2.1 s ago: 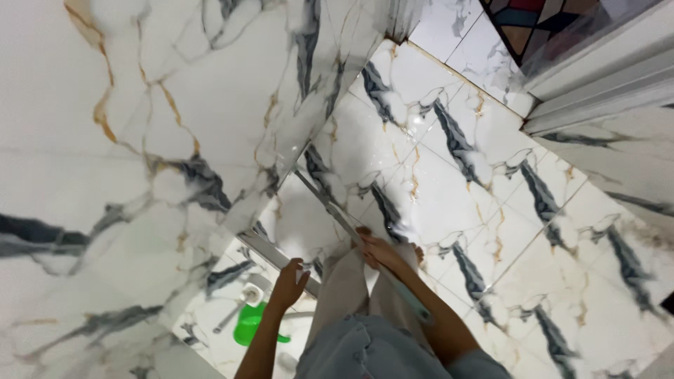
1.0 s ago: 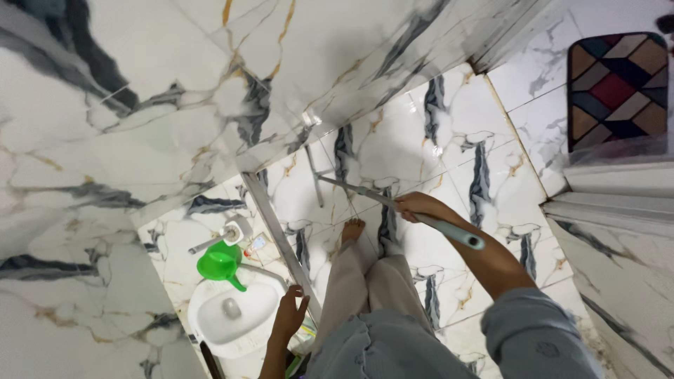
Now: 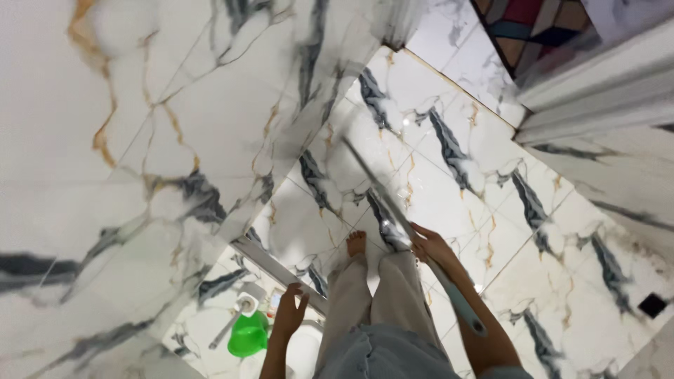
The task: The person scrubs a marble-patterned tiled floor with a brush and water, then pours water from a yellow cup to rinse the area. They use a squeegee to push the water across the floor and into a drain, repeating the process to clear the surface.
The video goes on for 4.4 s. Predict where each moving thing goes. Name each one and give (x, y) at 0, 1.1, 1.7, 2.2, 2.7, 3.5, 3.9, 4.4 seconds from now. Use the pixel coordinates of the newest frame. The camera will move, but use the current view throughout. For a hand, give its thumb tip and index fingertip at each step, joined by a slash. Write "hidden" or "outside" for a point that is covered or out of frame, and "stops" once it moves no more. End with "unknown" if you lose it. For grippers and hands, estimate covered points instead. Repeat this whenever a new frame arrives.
long-handled grey floor squeegee: (392, 206) (415, 195) (438, 175) (448, 150) (459, 186) (444, 211) (350, 179) (426, 292)
left hand: (307, 293)/(299, 282) (309, 250)/(304, 239) (333, 222)/(327, 212) (378, 189)/(372, 176) (375, 161)/(373, 150) (353, 129)/(356, 119) (319, 161)/(320, 149) (316, 249)/(315, 235)
right hand: (411, 236)/(408, 223) (419, 218)/(422, 207) (444, 204)/(444, 194) (458, 176)/(453, 168) (463, 227)/(463, 217) (429, 236)/(433, 233) (348, 205)/(352, 197) (425, 319)/(423, 311)

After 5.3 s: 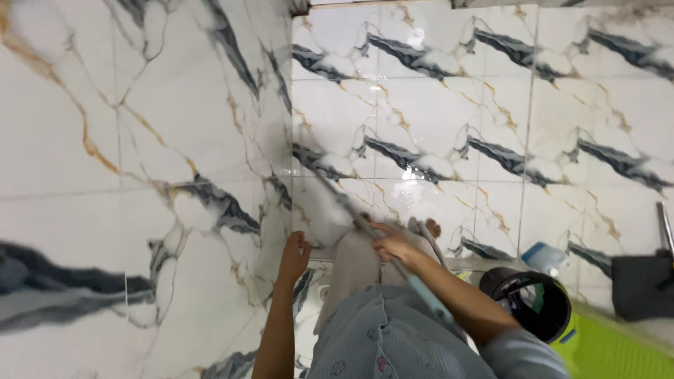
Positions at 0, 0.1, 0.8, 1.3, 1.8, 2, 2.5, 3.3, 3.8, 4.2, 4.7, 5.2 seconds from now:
long-handled grey floor squeegee: (356, 214) (340, 210) (578, 244) (449, 229) (586, 287) (605, 282) (419, 162) (589, 164) (441, 93) (600, 91) (557, 68) (510, 25)
left hand: (311, 242)/(303, 233) (317, 246)/(309, 236) (410, 229)/(404, 218) (417, 227)/(409, 214) (449, 218)/(442, 202) (448, 216)/(441, 200) (406, 189)/(398, 176) (414, 126)/(407, 114) (423, 119)/(414, 107) (451, 116)/(440, 106) (453, 101)/(439, 92) (407, 77)/(396, 69)
right hand: (375, 243)/(374, 226) (359, 235)/(357, 220) (584, 276)/(587, 276) (470, 270)/(465, 256) (591, 327)/(588, 317) (594, 312)/(593, 302) (432, 188)/(430, 182) (587, 200)/(589, 193) (463, 113)/(455, 112) (642, 115)/(620, 117) (590, 96)/(578, 92) (542, 41)/(526, 47)

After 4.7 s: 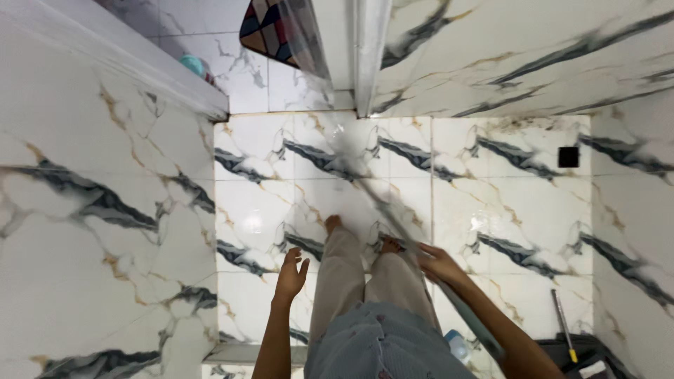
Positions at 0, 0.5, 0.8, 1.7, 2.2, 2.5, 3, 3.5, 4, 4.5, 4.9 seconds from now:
long-handled grey floor squeegee: (398, 227) (372, 198) (441, 229) (383, 207) (465, 195) (521, 216) (436, 233) (468, 215) (410, 108) (386, 87) (377, 64)
left hand: (307, 260)/(298, 249) (267, 238)/(259, 228) (276, 221)/(270, 211) (311, 236)/(302, 226) (329, 239)/(320, 228) (342, 239)/(332, 228) (398, 211)/(392, 196) (521, 286)/(529, 272) (492, 263)/(532, 242) (436, 267)/(464, 256) (352, 155)/(352, 119)
right hand: (420, 260)/(418, 248) (380, 208)/(375, 205) (441, 245)/(439, 237) (414, 218)/(408, 211) (502, 198)/(498, 200) (558, 240)/(550, 229) (488, 258)/(481, 251) (515, 230)/(505, 229) (432, 94)/(411, 102) (387, 78)/(390, 69) (414, 86)/(434, 76)

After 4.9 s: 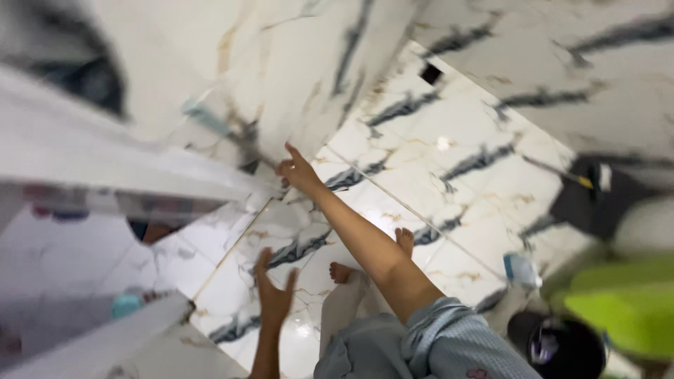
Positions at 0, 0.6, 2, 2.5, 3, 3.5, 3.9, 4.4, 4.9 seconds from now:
left hand: (294, 269)/(266, 248) (377, 208)/(368, 186) (590, 223)/(597, 210) (626, 271)/(641, 270) (575, 335)/(587, 351) outside outside outside outside
right hand: (282, 170)/(287, 147) (454, 274)/(451, 272) (502, 326)/(493, 325) (540, 345)/(534, 344) (428, 266)/(424, 260) (385, 376)/(381, 369) outside outside outside

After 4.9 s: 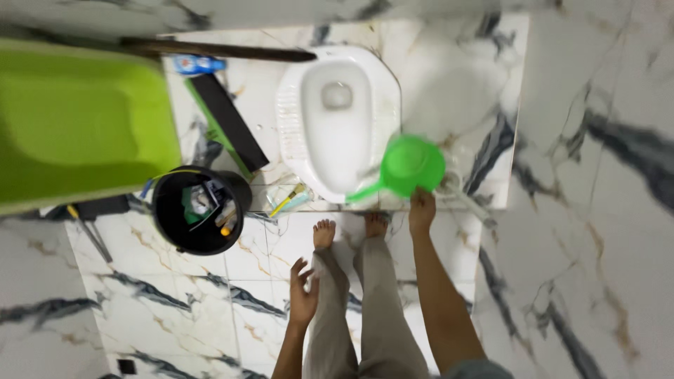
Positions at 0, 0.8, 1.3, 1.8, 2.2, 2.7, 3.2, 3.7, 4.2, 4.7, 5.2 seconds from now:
green plastic water dipper: (411, 167) outside outside outside outside outside outside outside outside outside outside
left hand: (316, 278)/(302, 261) outside outside outside outside outside outside outside outside outside outside
right hand: (414, 190)/(417, 185) outside outside outside outside outside outside outside outside outside outside

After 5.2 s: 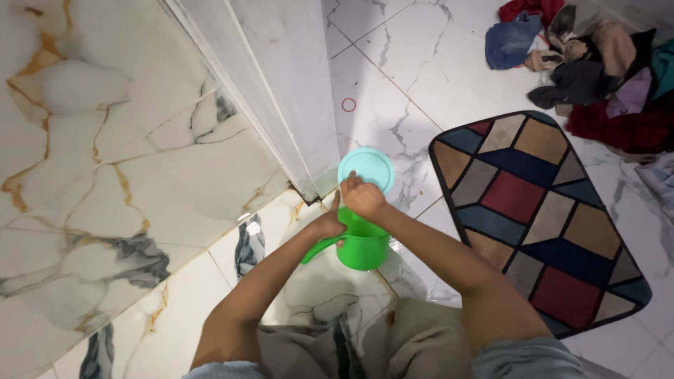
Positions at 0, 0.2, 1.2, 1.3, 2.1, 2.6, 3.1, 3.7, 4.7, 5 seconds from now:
green plastic water dipper: (361, 242) (373, 243) (379, 241) (377, 238) (323, 231) (340, 219) (356, 200) (345, 210) (338, 217) (335, 219)
round turquoise lid: (366, 172) (367, 175) (373, 173) (371, 172) (460, 199) stops
clear plastic jar of white powder: (367, 176) (367, 176) (367, 176) (367, 176) (367, 176) (369, 176) (388, 153) (356, 164) (375, 152) (367, 151)
left hand: (344, 233)/(335, 199) (356, 229)/(342, 197) (356, 224)/(342, 189) (355, 221)/(342, 186) (297, 245)/(291, 220) (320, 235)/(308, 217) (339, 215)/(327, 200) (338, 208)/(325, 193) (310, 226)/(306, 199) (309, 229)/(305, 209)
right hand: (350, 194)/(351, 182) (351, 197)/(352, 188) (372, 201)/(362, 186) (371, 197)/(361, 181) (416, 179)/(418, 176) (386, 186)/(399, 183) (387, 190)/(400, 186) (370, 198)/(375, 190) (394, 160)/(403, 161) (406, 171)/(423, 162)

